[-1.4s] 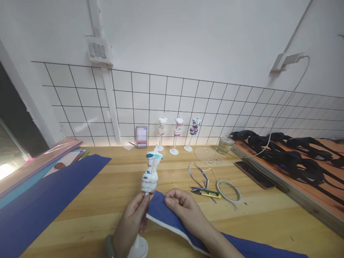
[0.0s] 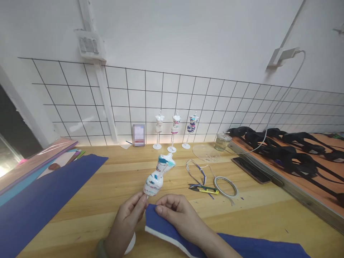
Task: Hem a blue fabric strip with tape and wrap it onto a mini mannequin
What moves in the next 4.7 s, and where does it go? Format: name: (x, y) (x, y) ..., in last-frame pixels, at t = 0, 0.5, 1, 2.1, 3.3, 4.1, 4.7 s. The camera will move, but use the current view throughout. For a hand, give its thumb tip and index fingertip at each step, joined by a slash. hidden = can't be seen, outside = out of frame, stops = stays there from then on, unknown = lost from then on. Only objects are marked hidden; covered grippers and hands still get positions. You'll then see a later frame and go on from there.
white mini mannequin with teal marks: (153, 186) (155, 187) (157, 188) (157, 187) (158, 188) (151, 192) (149, 196)
blue fabric strip with white taped hem: (228, 244) (222, 236) (225, 238) stops
right hand: (155, 208)/(154, 214) (158, 201)/(158, 206) (159, 201)/(158, 204) (159, 199)/(160, 203) (160, 197)/(162, 203) (157, 206)/(157, 206) (155, 210)/(155, 209)

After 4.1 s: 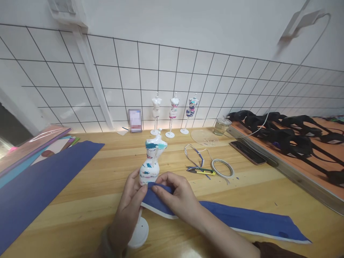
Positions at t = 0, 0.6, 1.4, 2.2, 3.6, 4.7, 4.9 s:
left hand: (147, 181)/(145, 168) (148, 183)/(143, 168) (148, 184)/(140, 168) (149, 188)/(141, 168) (148, 188)/(142, 168) (150, 187)/(141, 170) (146, 185)/(140, 169)
right hand: (154, 187)/(155, 187) (152, 191)/(152, 190) (154, 193)/(149, 190) (154, 193)/(148, 193) (155, 186)/(159, 189) (153, 189)/(157, 191) (152, 190)/(155, 193)

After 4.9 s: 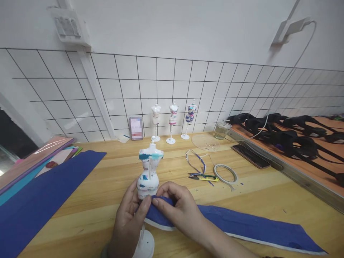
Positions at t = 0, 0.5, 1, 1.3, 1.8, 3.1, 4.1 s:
white mini mannequin with teal marks: (148, 188) (140, 182) (143, 184) (142, 182) (147, 184) (150, 186) (150, 187)
left hand: (147, 194)/(142, 178) (146, 187)/(135, 174) (146, 186)/(140, 174) (145, 186)/(139, 174) (149, 189)/(144, 175) (154, 196)/(146, 176) (154, 196)/(145, 177)
right hand: (153, 200)/(156, 203) (150, 211)/(145, 207) (152, 217)/(148, 218) (158, 217)/(153, 199) (157, 195)/(156, 197) (156, 198)/(157, 201) (158, 198)/(160, 200)

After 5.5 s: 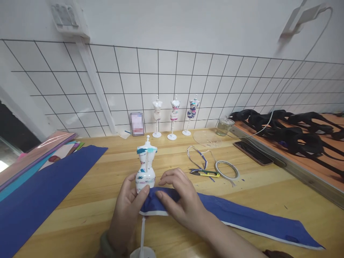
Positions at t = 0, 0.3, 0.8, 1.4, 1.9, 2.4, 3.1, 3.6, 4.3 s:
white mini mannequin with teal marks: (145, 181) (142, 179) (143, 180) (144, 180) (150, 184) (150, 186) (153, 188) (151, 189) (148, 186)
left hand: (152, 185)/(144, 175) (149, 182)/(143, 175) (148, 180)/(146, 178) (149, 182)/(145, 176) (152, 192)/(150, 176) (156, 195)/(149, 176) (159, 198)/(150, 177) (159, 195)/(149, 178) (153, 190)/(150, 178)
right hand: (160, 194)/(160, 189) (152, 211)/(146, 212) (154, 216)/(149, 218) (163, 191)/(159, 183) (158, 195)/(161, 199) (159, 198)/(158, 199) (158, 197)/(163, 195) (157, 197)/(161, 193) (159, 200)/(159, 190)

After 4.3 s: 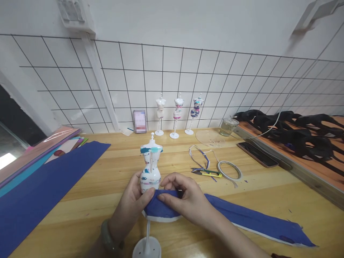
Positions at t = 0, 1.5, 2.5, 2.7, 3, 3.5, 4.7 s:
left hand: (155, 187)/(151, 175) (150, 180)/(153, 179) (154, 183)/(149, 164) (154, 184)/(150, 165) (153, 184)/(151, 167) (156, 187)/(150, 166) (154, 189)/(148, 166)
right hand: (160, 197)/(161, 187) (158, 215)/(153, 219) (159, 192)/(161, 195) (160, 192)/(160, 195) (160, 192)/(161, 196) (161, 192)/(162, 196) (160, 191)/(160, 193)

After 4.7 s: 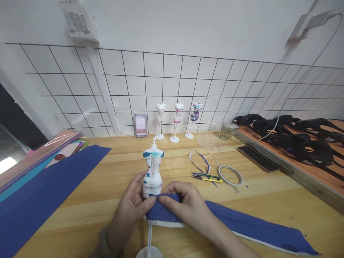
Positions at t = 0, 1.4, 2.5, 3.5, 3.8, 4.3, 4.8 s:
white mini mannequin with teal marks: (152, 188) (154, 190) (154, 192) (145, 183) (151, 189) stops
blue fabric strip with white taped hem: (227, 218) (227, 220) (228, 220) (219, 214) (221, 219) (219, 220) (219, 215)
left hand: (155, 195)/(148, 171) (157, 200)/(151, 172) (158, 198)/(150, 174) (150, 185)/(144, 171) (154, 194)/(149, 173) (153, 196)/(150, 174) (153, 200)/(149, 173)
right hand: (160, 197)/(160, 199) (161, 202)/(163, 202) (159, 202)/(161, 202) (157, 230)/(145, 226) (163, 194)/(164, 198) (156, 204)/(160, 209) (157, 203)/(165, 206)

